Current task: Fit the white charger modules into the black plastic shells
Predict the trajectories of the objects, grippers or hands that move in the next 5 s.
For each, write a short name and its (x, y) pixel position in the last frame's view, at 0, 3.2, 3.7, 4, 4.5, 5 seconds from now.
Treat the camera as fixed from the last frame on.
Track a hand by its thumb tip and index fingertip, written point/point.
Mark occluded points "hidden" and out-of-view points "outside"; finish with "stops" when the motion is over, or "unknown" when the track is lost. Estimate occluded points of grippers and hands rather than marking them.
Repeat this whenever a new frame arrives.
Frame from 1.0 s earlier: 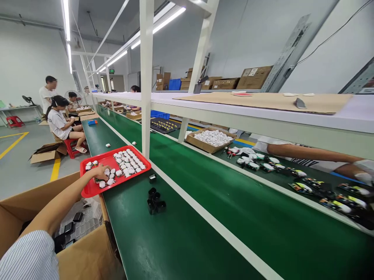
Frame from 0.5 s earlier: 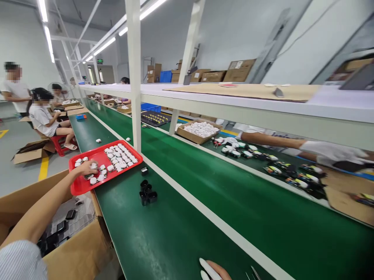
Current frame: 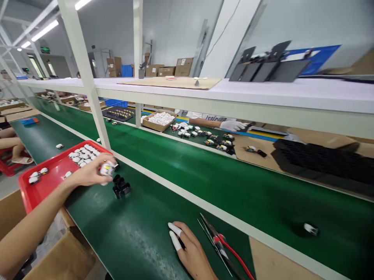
bunch of white charger modules: (107, 169) (157, 195) stops
bunch of white charger modules: hidden (75, 176) (75, 178) (69, 180) (126, 196) (157, 220)
white charger module: hidden hidden hidden (174, 220) (173, 209) (178, 212)
left hand: (120, 183)/(125, 169) (83, 180)/(77, 171) (83, 179)/(82, 176) (80, 177)/(76, 177) (123, 207)/(128, 198) (156, 219)/(160, 216)

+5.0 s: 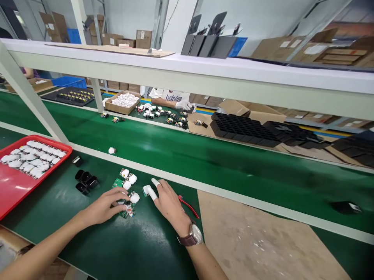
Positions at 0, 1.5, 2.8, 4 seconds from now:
white charger module: (112, 150) (112, 150) (153, 165) hidden
bunch of white charger modules: (127, 205) (110, 194) hidden hidden
left hand: (126, 205)/(130, 201) (112, 179)/(113, 175) (121, 209)/(128, 197) (125, 226)/(124, 193)
right hand: (151, 190)/(150, 183) (157, 219)/(141, 211) (153, 166)/(151, 161) (142, 221)/(146, 188)

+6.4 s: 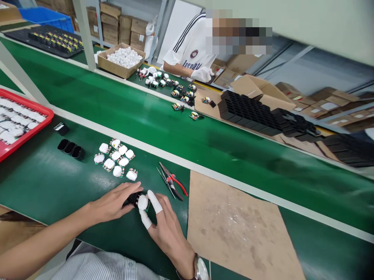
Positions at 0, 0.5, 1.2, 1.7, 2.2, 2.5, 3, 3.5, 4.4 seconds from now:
black plastic shell: (134, 198) (132, 200) (135, 202) (140, 198) (161, 197) (145, 137) (132, 123) stops
black plastic shell: (78, 152) (78, 152) (78, 152) (78, 152) (78, 152) (78, 152) (77, 152) (76, 152) (133, 195)
white charger module: (143, 202) (134, 204) (143, 200) (156, 192) (147, 165) (142, 149) (132, 121) stops
white charger module: (132, 175) (132, 175) (132, 175) (132, 175) (132, 175) (132, 175) (133, 174) (140, 184) (146, 203)
left hand: (132, 203)/(140, 182) (133, 205)/(140, 184) (129, 207)/(138, 204) (131, 206)/(139, 207) (136, 187)/(136, 183) (129, 135)/(124, 134) (101, 136)/(97, 129) (85, 158)/(83, 152) (126, 200)/(140, 185)
right hand: (146, 209)/(148, 190) (144, 209)/(141, 187) (142, 210)/(136, 202) (146, 212)/(142, 197) (159, 212)/(157, 197) (156, 213)/(152, 201) (137, 182)/(130, 171) (144, 189)/(140, 184) (151, 209)/(150, 195)

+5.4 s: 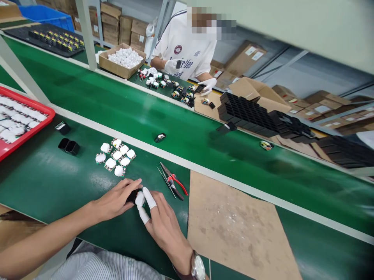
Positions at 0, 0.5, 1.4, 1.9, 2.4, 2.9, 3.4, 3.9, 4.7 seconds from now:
black plastic shell: (133, 195) (133, 199) (140, 199) (143, 159) (186, 143) stops
black plastic shell: (72, 148) (72, 148) (72, 148) (72, 148) (88, 160) (104, 172) (121, 185) (124, 186) (125, 187)
white charger module: (140, 199) (138, 197) (142, 199) (163, 173) (188, 142) stops
white charger module: (119, 171) (119, 171) (119, 171) (119, 171) (119, 171) (132, 191) (138, 197) (139, 192) (140, 196)
left hand: (132, 200)/(142, 179) (133, 205)/(142, 179) (133, 203)/(134, 206) (129, 151)/(123, 152) (109, 119)/(107, 114) (77, 154)/(70, 149) (126, 191)/(128, 184) (122, 190)/(135, 173) (127, 193)/(134, 171)
right hand: (144, 206)/(142, 186) (141, 208)/(138, 201) (147, 203)/(144, 190) (156, 205)/(151, 195) (131, 186)/(126, 179) (128, 197)/(130, 185) (142, 203)/(135, 192) (144, 198)/(140, 186) (146, 203)/(141, 192)

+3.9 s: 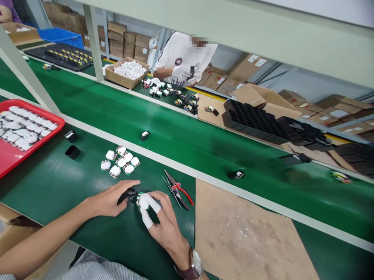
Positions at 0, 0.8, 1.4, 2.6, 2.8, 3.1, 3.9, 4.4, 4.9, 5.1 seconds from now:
black plastic shell: (128, 194) (128, 197) (130, 199) (131, 204) (129, 204) (134, 197) (130, 126) (149, 138) stops
black plastic shell: (72, 152) (72, 152) (72, 152) (72, 152) (72, 152) (72, 152) (72, 152) (74, 156) (130, 193) (131, 190)
white charger module: (143, 201) (142, 208) (134, 202) (134, 201) (135, 199) (140, 193) (146, 160) (150, 135) stops
white charger module: (129, 169) (129, 169) (129, 169) (129, 169) (129, 169) (129, 169) (129, 169) (129, 169) (144, 195) (142, 194)
left hand: (126, 198)/(139, 181) (132, 201)/(138, 179) (129, 202)/(139, 182) (132, 210)/(142, 184) (130, 207)/(140, 200) (133, 206)/(137, 210) (129, 125)/(126, 123) (81, 158)/(82, 149) (130, 199)/(141, 182) (131, 197)/(140, 177)
right hand: (149, 207)/(144, 195) (150, 212)/(146, 202) (148, 210)/(140, 195) (145, 212)/(138, 203) (144, 210)/(136, 200) (141, 209)/(136, 196) (152, 206)/(147, 199) (129, 181)/(126, 174) (147, 206)/(143, 195) (144, 200)/(141, 192)

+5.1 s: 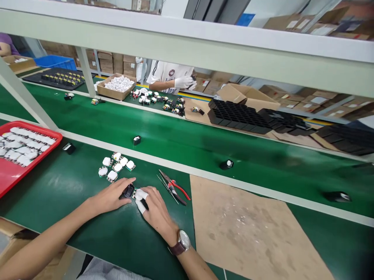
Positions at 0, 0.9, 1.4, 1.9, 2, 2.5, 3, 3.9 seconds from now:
black plastic shell: (128, 191) (131, 199) (131, 201) (131, 202) (130, 201) (134, 202) (128, 177) (124, 136)
white charger module: (139, 195) (139, 200) (136, 200) (135, 200) (134, 199) (136, 202) (131, 172) (124, 134)
left hand: (129, 199)/(136, 179) (134, 205)/(139, 191) (133, 205)/(140, 194) (133, 208)/(143, 195) (132, 208)/(141, 195) (131, 207)/(134, 208) (126, 173)/(121, 176) (96, 168)/(95, 161)
right hand: (141, 200)/(138, 192) (145, 207)/(141, 190) (141, 207)/(136, 189) (139, 211)/(135, 204) (138, 210)/(134, 205) (141, 209)/(135, 199) (147, 203)/(143, 196) (140, 186)/(137, 176)

